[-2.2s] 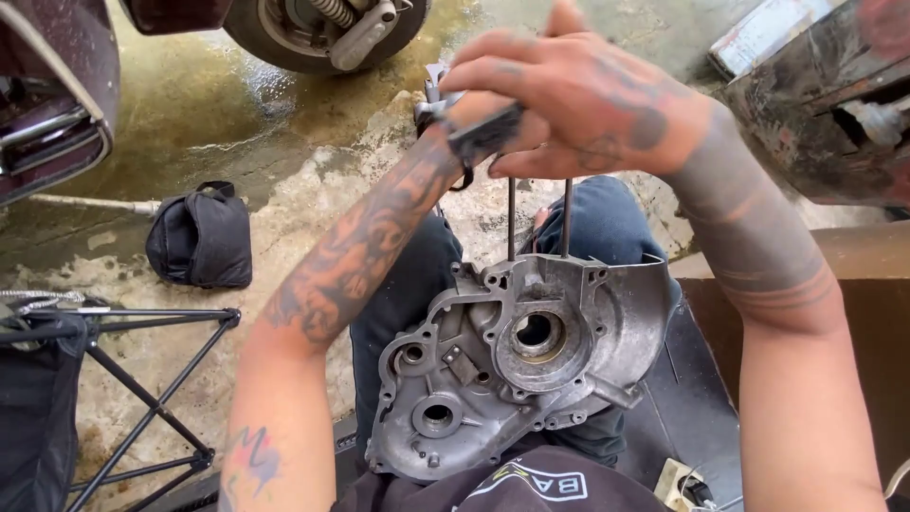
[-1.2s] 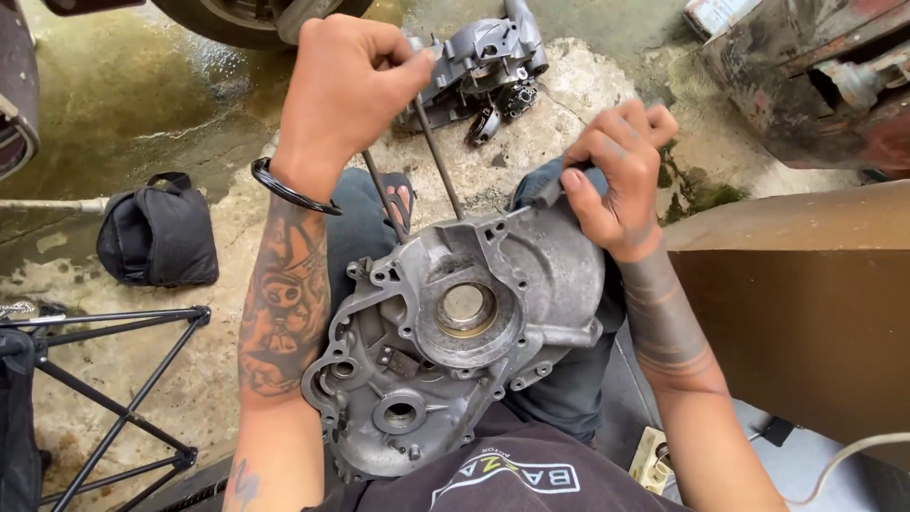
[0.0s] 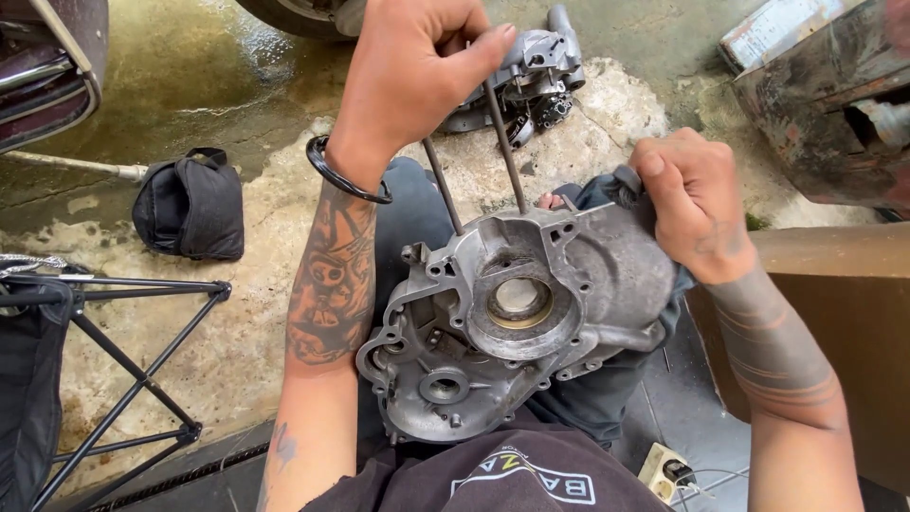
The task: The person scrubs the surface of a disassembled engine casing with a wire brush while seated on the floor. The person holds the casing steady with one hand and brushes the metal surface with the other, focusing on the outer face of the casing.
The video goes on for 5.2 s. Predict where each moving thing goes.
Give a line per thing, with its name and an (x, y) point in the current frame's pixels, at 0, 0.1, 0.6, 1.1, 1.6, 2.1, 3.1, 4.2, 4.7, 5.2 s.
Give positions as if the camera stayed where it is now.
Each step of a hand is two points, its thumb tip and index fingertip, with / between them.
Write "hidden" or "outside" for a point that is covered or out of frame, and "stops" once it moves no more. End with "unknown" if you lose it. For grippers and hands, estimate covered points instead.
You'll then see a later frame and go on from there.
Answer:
grey engine casing half with two long studs: (503, 321) (507, 328) (522, 325) (554, 322) (542, 324) (563, 322) (553, 347) (554, 328) stops
grey-handled wire brush: (647, 182) (652, 193) (632, 180) (709, 167) (692, 273) (697, 190) (736, 210) (714, 177) (697, 190) (666, 207)
left hand: (509, 34)/(465, 71) (532, 39)/(485, 74) (541, 67)/(498, 98) (471, 255)/(436, 175) (448, 372)/(426, 329) (473, 399)/(457, 355) (556, 139)/(546, 140) (542, 139)/(532, 132) stops
right hand: (648, 152)/(664, 203) (661, 165)/(677, 211) (631, 156)/(669, 201) (735, 158)/(697, 155) (648, 274)/(671, 265) (644, 218)/(669, 198) (685, 183)/(697, 213) (639, 154)/(670, 180) (619, 169)/(647, 194) (586, 202)/(616, 217)

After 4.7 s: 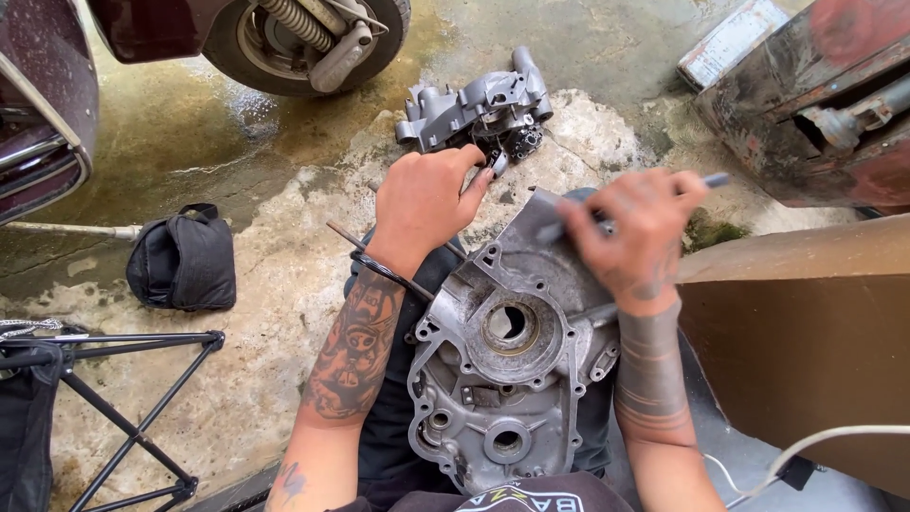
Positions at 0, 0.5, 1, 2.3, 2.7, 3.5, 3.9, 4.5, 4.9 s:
grey-handled wire brush: (633, 208) (606, 225) (638, 215) (607, 230) (645, 214) (607, 230) (645, 217) (640, 217) (606, 232)
right hand: (558, 194)/(590, 215) (532, 226)/(563, 239) (565, 199)/(593, 217) (534, 222)/(563, 239) (569, 194)/(594, 216) (532, 223)/(561, 238) (579, 189)/(598, 213) (565, 198)/(588, 218) (534, 222)/(564, 239)

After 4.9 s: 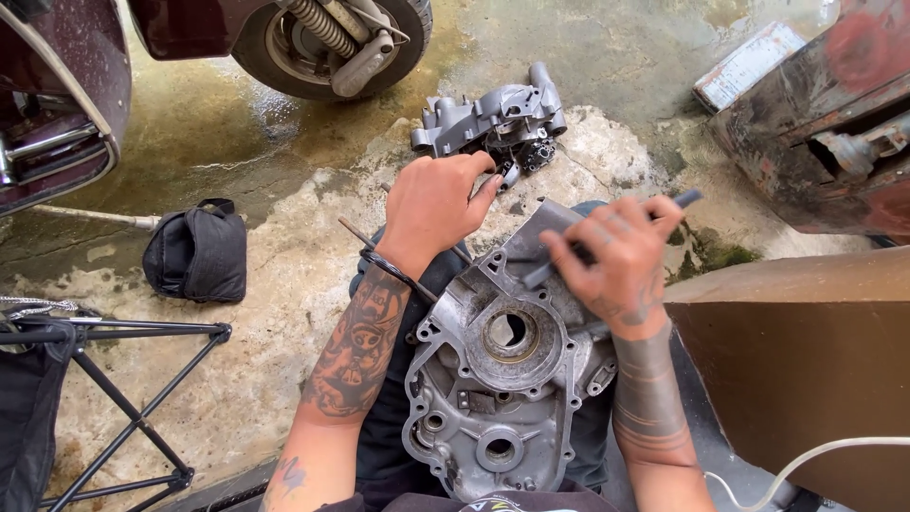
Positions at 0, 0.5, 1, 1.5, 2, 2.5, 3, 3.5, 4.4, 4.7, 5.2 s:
grey-handled wire brush: (611, 239) (647, 227) (632, 228) (639, 227) (651, 224) (653, 225) (633, 229) (660, 225) (629, 231) (621, 234) (661, 224)
right hand: (541, 226)/(569, 244) (586, 194)/(602, 217) (570, 202)/(590, 224) (576, 198)/(597, 221) (593, 189)/(613, 214) (593, 192)/(612, 216) (569, 206)/(593, 226) (603, 191)/(622, 213) (565, 208)/(590, 228) (557, 215)/(582, 233) (601, 189)/(621, 212)

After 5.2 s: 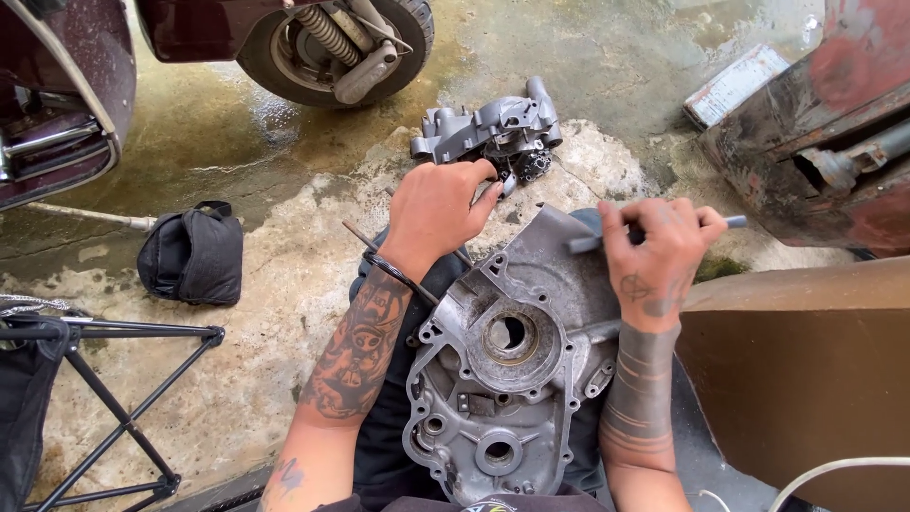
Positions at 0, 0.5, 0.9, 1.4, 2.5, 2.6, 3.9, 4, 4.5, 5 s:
grey-handled wire brush: (657, 233) (612, 245) (629, 240) (654, 236) (647, 238) (628, 240) (649, 236) (638, 237) (613, 243) (646, 236)
right hand: (600, 199)/(619, 222) (547, 230)/(573, 247) (566, 216)/(590, 235) (599, 203)/(617, 227) (591, 203)/(609, 228) (562, 220)/(586, 238) (596, 202)/(613, 226) (581, 208)/(597, 228) (552, 226)/(575, 239) (590, 202)/(609, 225)

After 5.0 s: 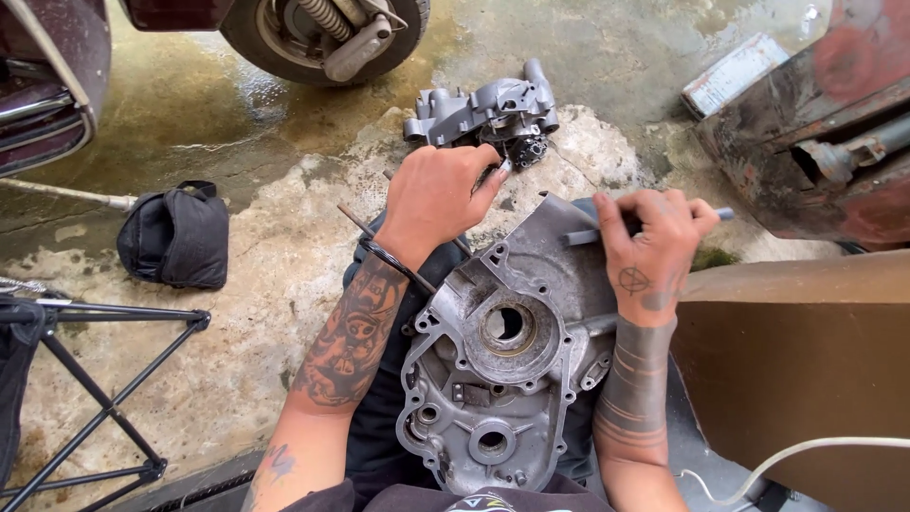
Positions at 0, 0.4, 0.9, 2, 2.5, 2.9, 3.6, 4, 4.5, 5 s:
grey-handled wire brush: (650, 226) (640, 218) (592, 222) (627, 232) (622, 228) (618, 227) (627, 235) (635, 227) (597, 224) (632, 220)
left hand: (500, 171)/(495, 165) (487, 169)/(482, 163) (484, 169)/(468, 163) (509, 174)/(496, 166) (496, 169)/(495, 157) (501, 173)/(484, 169) (510, 174)/(508, 162) (504, 174)/(489, 168) (488, 172)/(474, 166) (498, 173)/(480, 170)
right hand: (594, 190)/(612, 214) (593, 184)/(609, 206) (528, 214)/(556, 227) (565, 215)/(590, 236) (558, 204)/(581, 221) (554, 212)/(579, 230) (563, 221)/(589, 231) (571, 208)/(594, 224) (537, 217)/(563, 234) (578, 194)/(598, 211)

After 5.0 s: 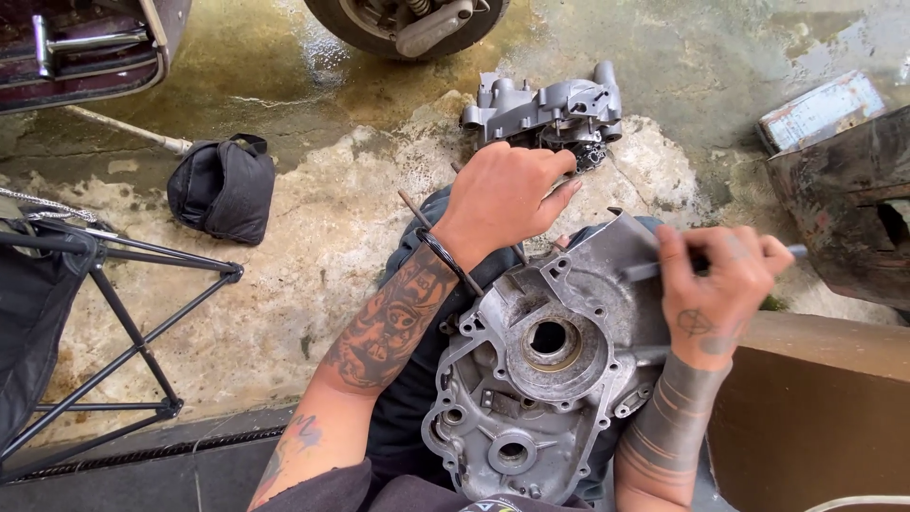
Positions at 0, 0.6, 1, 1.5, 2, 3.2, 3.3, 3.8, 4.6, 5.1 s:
grey-handled wire brush: (714, 262) (725, 275) (719, 275) (735, 278) (736, 276) (711, 276) (704, 272) (750, 282) (738, 280) (713, 284)
left hand: (576, 186)/(556, 179) (589, 194)/(569, 185) (592, 190)/(568, 187) (600, 192)/(583, 183) (589, 190)/(570, 180) (584, 190)/(570, 180) (583, 188)/(568, 179) (600, 193)/(583, 183) (586, 191)/(572, 180) (596, 194)/(576, 187)
right hand: (659, 222)/(675, 244) (660, 238)/(681, 262) (652, 241)/(674, 266) (674, 239)/(693, 263) (686, 229)/(697, 255) (643, 245)/(665, 273) (636, 244)/(659, 269) (704, 232)/(717, 264) (689, 231)/(699, 260) (643, 253)/(666, 282)

